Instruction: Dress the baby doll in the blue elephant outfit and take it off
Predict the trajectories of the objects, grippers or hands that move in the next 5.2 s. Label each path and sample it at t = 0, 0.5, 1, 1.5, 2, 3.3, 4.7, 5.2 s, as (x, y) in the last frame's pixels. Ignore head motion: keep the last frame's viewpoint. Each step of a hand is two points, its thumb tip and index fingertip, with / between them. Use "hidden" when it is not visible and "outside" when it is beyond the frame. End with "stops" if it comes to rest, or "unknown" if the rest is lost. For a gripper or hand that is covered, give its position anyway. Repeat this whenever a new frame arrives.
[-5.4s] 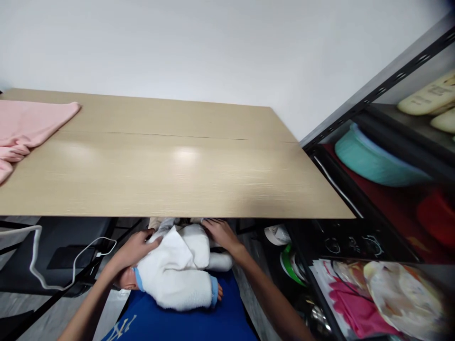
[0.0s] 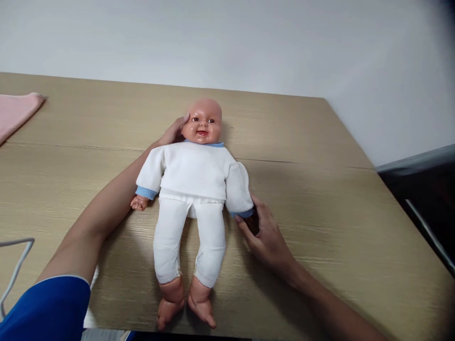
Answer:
baby doll in white clothes: (194, 189) (195, 188) (195, 188) (194, 187) (194, 187) (194, 186) (191, 205) (191, 205)
left hand: (190, 111)/(204, 121) (191, 116)/(201, 128) (194, 115)/(198, 120) (194, 114)/(196, 123) (194, 115)/(202, 124) (194, 116)/(199, 123) outside (210, 297)/(208, 258)
right hand: (236, 216)/(242, 193) (237, 215)/(242, 193) (238, 215)/(242, 193) (237, 215)/(242, 192) (237, 215)/(242, 193) (237, 214)/(242, 192) outside (243, 287)/(245, 274)

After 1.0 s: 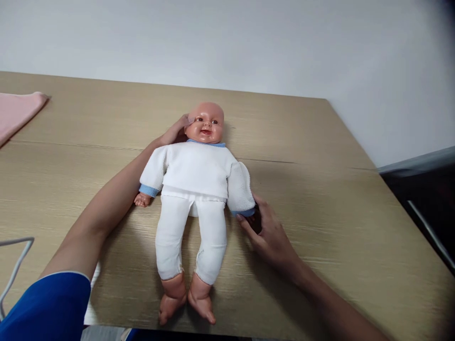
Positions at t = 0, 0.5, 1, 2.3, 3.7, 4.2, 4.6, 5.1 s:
baby doll in white clothes: (196, 188) (195, 186) (195, 187) (195, 186) (192, 199) stops
left hand: (196, 115)/(199, 120) (196, 113)/(198, 123) (196, 115)/(204, 124) (196, 115)/(200, 122) outside (211, 296)/(208, 257) (220, 300)/(214, 266) outside
right hand: (239, 215)/(243, 192) (238, 215)/(243, 191) (238, 215)/(243, 193) (238, 214)/(243, 191) outside (243, 287)/(246, 274) (260, 300)/(246, 288) outside

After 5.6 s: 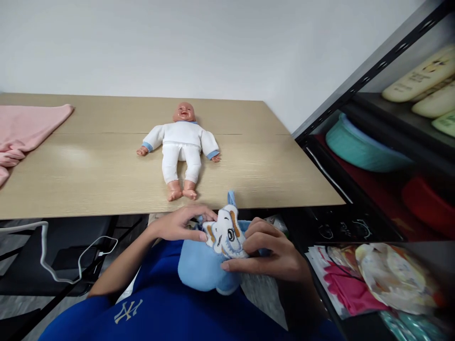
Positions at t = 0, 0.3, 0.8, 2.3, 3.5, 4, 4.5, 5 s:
blue elephant overalls: (213, 254) (217, 254) (213, 247) (190, 247) (185, 208) (184, 194) (187, 185) (186, 194)
left hand: (208, 246)/(217, 225) (209, 239)/(211, 234) (210, 257)/(217, 255) (179, 251)/(188, 236) (181, 213)/(183, 203) (173, 188)/(166, 187) (175, 178)/(170, 178) (173, 188)/(168, 188)
right hand: (229, 263)/(221, 266) (235, 269)/(228, 221) (223, 262)/(216, 209) unknown

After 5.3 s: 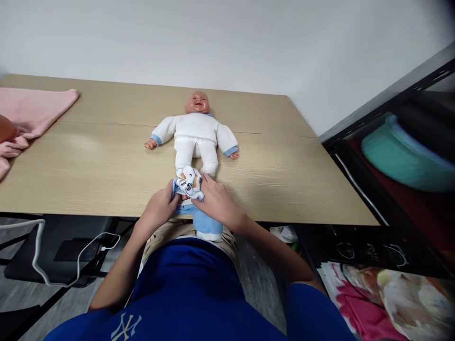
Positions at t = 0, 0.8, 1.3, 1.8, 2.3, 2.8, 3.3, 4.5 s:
blue elephant overalls: (197, 202) (199, 186) (197, 179) (199, 180) (202, 182) (204, 184) (206, 178) (208, 170)
left hand: (179, 192)/(177, 192) (177, 179)/(177, 173) (174, 172)/(171, 167) (185, 146)/(179, 146) (210, 169)/(204, 165) (198, 185)/(199, 178) (195, 180)/(202, 176) (197, 174)/(207, 171)
right hand: (193, 195)/(191, 179) (193, 180)/(190, 175) (203, 180)/(197, 164) (215, 160)/(214, 162) (214, 172)/(205, 169) (219, 194)/(217, 193) (220, 171)/(212, 175) (228, 181)/(213, 167)

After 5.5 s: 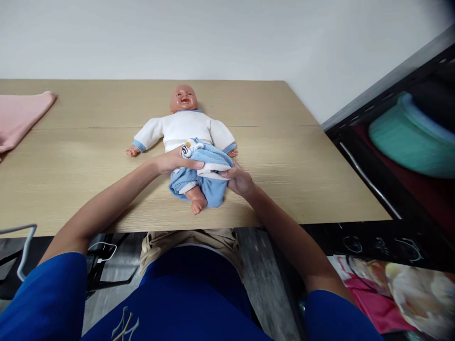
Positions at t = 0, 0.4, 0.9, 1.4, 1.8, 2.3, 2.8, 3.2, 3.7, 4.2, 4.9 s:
blue elephant overalls: (203, 171) (204, 172) (204, 178) (205, 189) (208, 192) (206, 192) (205, 188) (199, 183) (199, 183) (195, 176) (192, 160)
left hand: (206, 170)/(213, 161) (203, 181)/(213, 170) (210, 173)/(201, 175) (207, 189)/(205, 180) (201, 192)/(204, 175) (206, 191)/(209, 170) (205, 185)/(209, 169) (206, 186)/(201, 180) (203, 193)/(198, 171) (176, 171)/(173, 166) (176, 140)/(175, 148)
right hand: (218, 175)/(209, 159) (224, 175)/(225, 173) (212, 171)/(214, 172) (210, 193)/(213, 184) (218, 197)/(221, 192) (219, 197)/(220, 186) (213, 196)/(221, 183) (219, 184)/(221, 174) (219, 175)/(218, 174) (210, 162)/(212, 161) (204, 137)/(208, 146)

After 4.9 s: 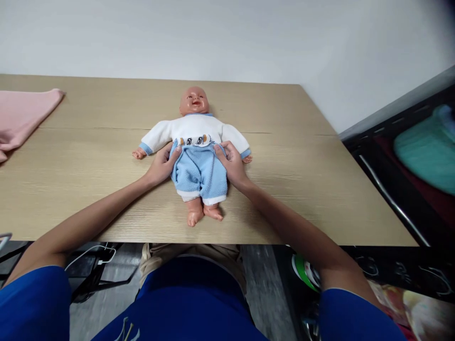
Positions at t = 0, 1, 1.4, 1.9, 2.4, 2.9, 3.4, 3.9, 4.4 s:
left hand: (184, 147)/(182, 153) (183, 147)/(176, 144) (183, 145)/(175, 144) (179, 140)/(179, 143) (176, 132)/(179, 143) (177, 141)/(173, 147) (173, 134)/(171, 143) (177, 135)/(173, 139) (172, 154)/(169, 150)
right hand: (214, 145)/(217, 153) (210, 158)/(218, 153) (218, 134)/(220, 144) (225, 131)/(222, 141) (226, 127)/(222, 137) (228, 145)/(226, 150) (224, 145)/(224, 148) (217, 140)/(224, 146) (214, 162)/(213, 150)

